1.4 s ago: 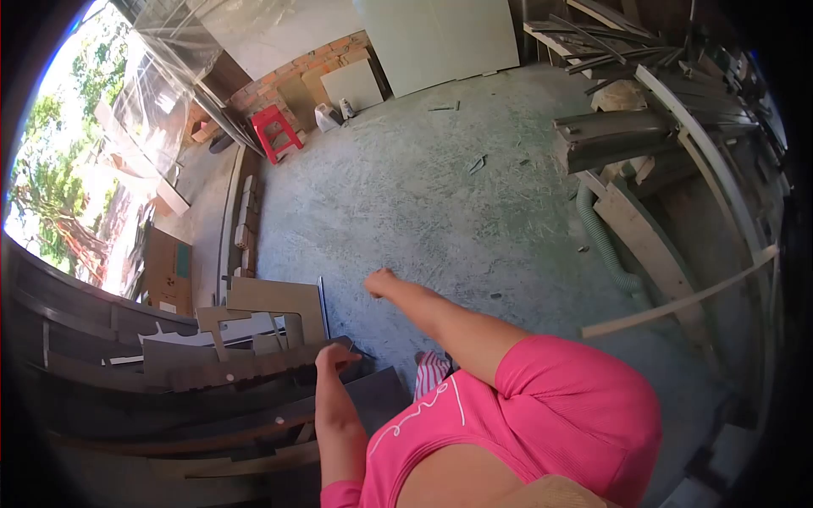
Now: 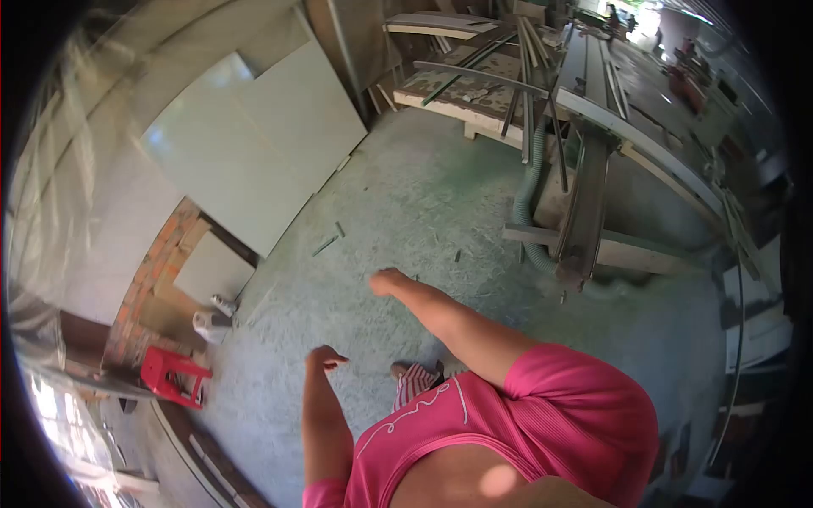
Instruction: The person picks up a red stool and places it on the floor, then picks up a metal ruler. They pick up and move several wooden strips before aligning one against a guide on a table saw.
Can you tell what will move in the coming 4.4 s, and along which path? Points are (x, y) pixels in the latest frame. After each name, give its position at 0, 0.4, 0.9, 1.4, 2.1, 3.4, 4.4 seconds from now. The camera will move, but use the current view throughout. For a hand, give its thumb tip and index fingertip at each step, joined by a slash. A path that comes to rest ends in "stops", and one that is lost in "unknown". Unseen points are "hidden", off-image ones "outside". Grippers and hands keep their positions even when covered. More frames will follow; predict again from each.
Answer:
metal file with cloth-wrapped handle: hidden hidden hidden (475, 86) (409, 98) (281, 443) (188, 458)
left hand: (348, 361)/(333, 363) (325, 233)/(316, 232) (334, 294)/(336, 304) (355, 299)/(359, 308) (351, 311)/(353, 318) (293, 434)/(295, 434) (194, 455)/(197, 456)
right hand: (379, 288)/(384, 287) (368, 165)/(369, 169) (459, 90)/(461, 88) (463, 95)/(467, 92) (403, 112)/(409, 108) (286, 329)/(289, 329) (172, 375)/(175, 374)

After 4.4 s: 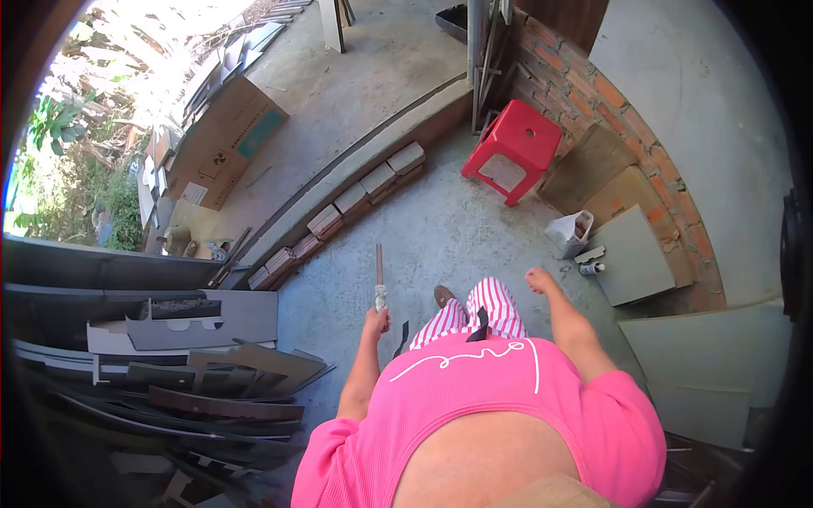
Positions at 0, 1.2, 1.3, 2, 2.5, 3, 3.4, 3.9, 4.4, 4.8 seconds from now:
red plastic stool: (513, 150) (511, 150) (507, 150) (438, 122) (314, 125) (250, 158) (244, 166) stops
metal file with cloth-wrapped handle: (380, 282) (390, 205) (391, 199) (329, 251) (296, 308) (269, 294) (234, 263) (179, 155) (192, 84) (188, 80)
left hand: (387, 309)/(386, 314) (402, 218)/(401, 228) (398, 210)/(397, 221) (342, 264)/(344, 271) (309, 309)/(315, 314) (278, 288)/(283, 291) (239, 258)/(245, 260) (186, 169)/(186, 173) (234, 238)/(232, 247) (250, 291)/(253, 305)
right hand: (527, 278)/(527, 277) (503, 120)/(508, 129) (492, 121)/(500, 129) (399, 98)/(410, 100) (263, 116)/(267, 107) (211, 159)/(213, 153) (210, 169)/(208, 165) (181, 165)/(183, 171) (192, 87)/(195, 90) (188, 82)/(193, 80)

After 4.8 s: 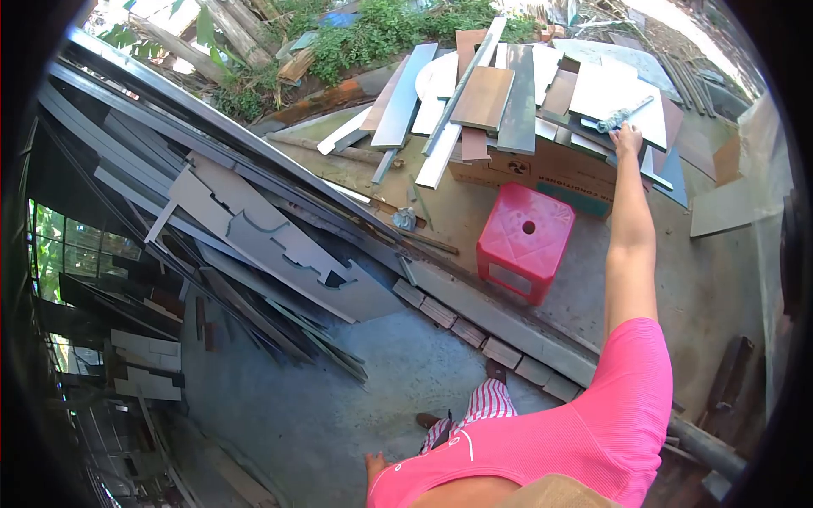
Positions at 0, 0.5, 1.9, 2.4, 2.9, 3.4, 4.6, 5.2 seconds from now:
left hand: (384, 440)/(374, 438) (385, 457)/(388, 458) outside outside outside outside outside outside
right hand: (622, 121)/(625, 123) (488, 338)/(493, 336) outside outside outside outside outside outside

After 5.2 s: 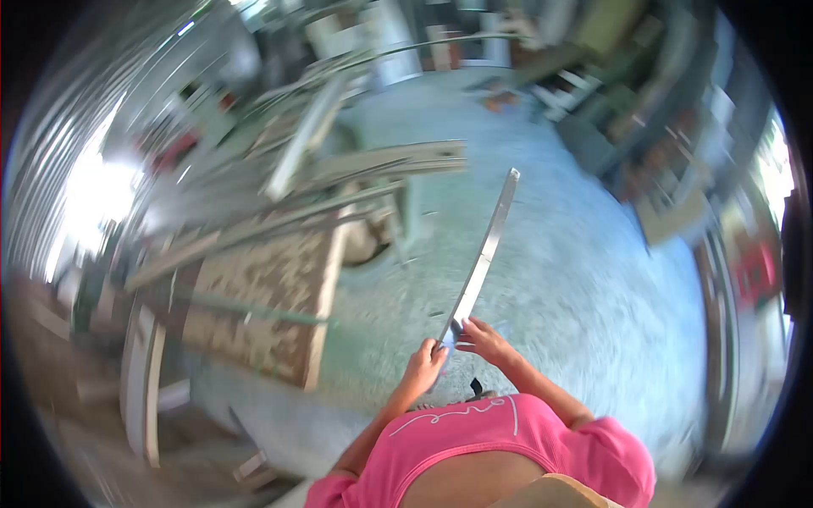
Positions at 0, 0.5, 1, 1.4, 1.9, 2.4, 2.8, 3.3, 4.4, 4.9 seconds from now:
long metal ruler: (484, 260) (673, 336) (728, 311) (746, 302) (773, 253) (776, 211) (777, 200) hidden hidden hidden
left hand: (444, 350)/(437, 349) (626, 347)/(620, 341) (709, 300)/(701, 301) (737, 287)/(731, 288) (767, 248)/(762, 251) (768, 214)/(764, 217) (747, 203)/(742, 202) (722, 213)/(723, 217) (715, 263)/(714, 268) (701, 285)/(699, 288)
right hand: (468, 321)/(460, 321) (649, 333)/(639, 335) (718, 301)/(711, 304) (738, 298)/(731, 301) (767, 251)/(763, 253) (769, 212)/(767, 214) (774, 204)/(772, 206) (778, 205)/(775, 207) (710, 197)/(709, 196) (680, 200)/(679, 201)

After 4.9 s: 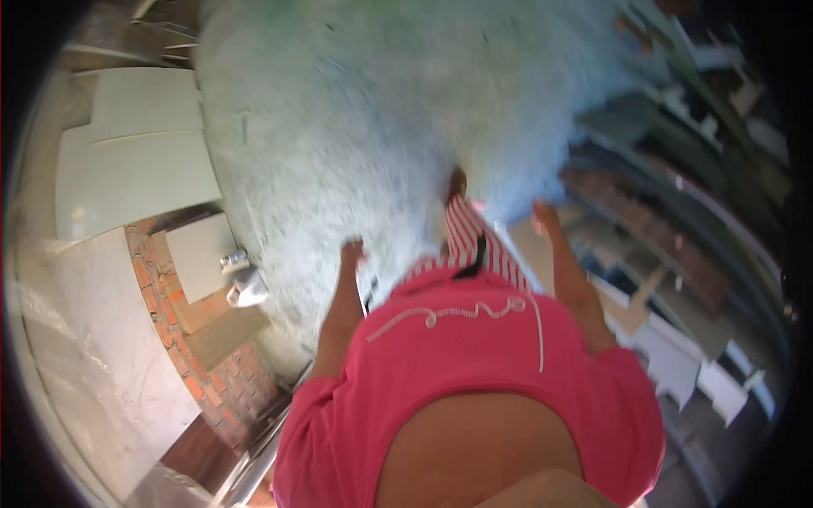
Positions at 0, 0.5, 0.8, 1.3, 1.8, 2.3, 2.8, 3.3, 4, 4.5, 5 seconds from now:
left hand: (359, 240)/(361, 239) (332, 141)/(331, 144) (305, 98)/(309, 104) (256, 82)/(261, 87) (250, 62)/(256, 65) (238, 42)/(242, 46) (243, 17)/(245, 22) (242, 28)/(240, 32) (211, 52)/(208, 55) (185, 50)/(189, 52) (174, 36)/(177, 39)
right hand: (533, 210)/(536, 214) (492, 112)/(493, 115) (411, 13)/(413, 13) (392, 24)/(398, 26) outside outside outside outside outside outside outside

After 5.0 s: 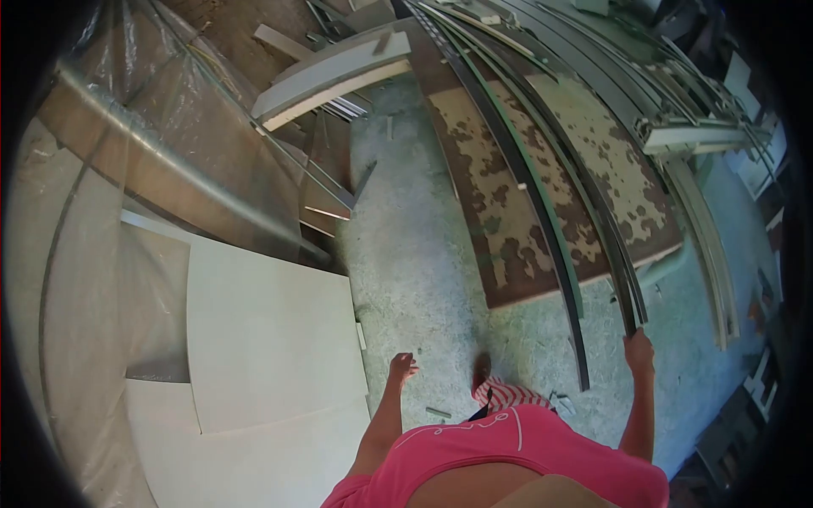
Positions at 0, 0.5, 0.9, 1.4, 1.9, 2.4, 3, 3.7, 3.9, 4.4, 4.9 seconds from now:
bunch of long dark strips: (582, 184) (577, 171) (565, 164) (466, 33) stops
light wooden strips: (499, 38) (499, 38) (499, 38) (499, 38) (499, 38) (484, 27) (468, 25) (440, 23) (448, 31) (461, 43) (432, 40)
left hand: (412, 355)/(412, 356) (392, 374)/(390, 380) (382, 286)/(382, 289) (336, 266)/(337, 271) (337, 211)/(339, 217) (346, 170)/(347, 178) (347, 160)/(346, 167) (345, 164)/(345, 169) (337, 186)/(336, 184) (356, 138)/(357, 142) (368, 88)/(377, 95)
right hand: (625, 338)/(637, 335) (627, 339)/(636, 332) (603, 350)/(620, 343) (513, 199)/(532, 190) (491, 59)/(501, 45) (520, 55)/(530, 44) (494, 52)/(507, 45) (447, 51)/(456, 41) (457, 62)/(467, 51) (472, 79)/(485, 77) (427, 79)/(432, 72)

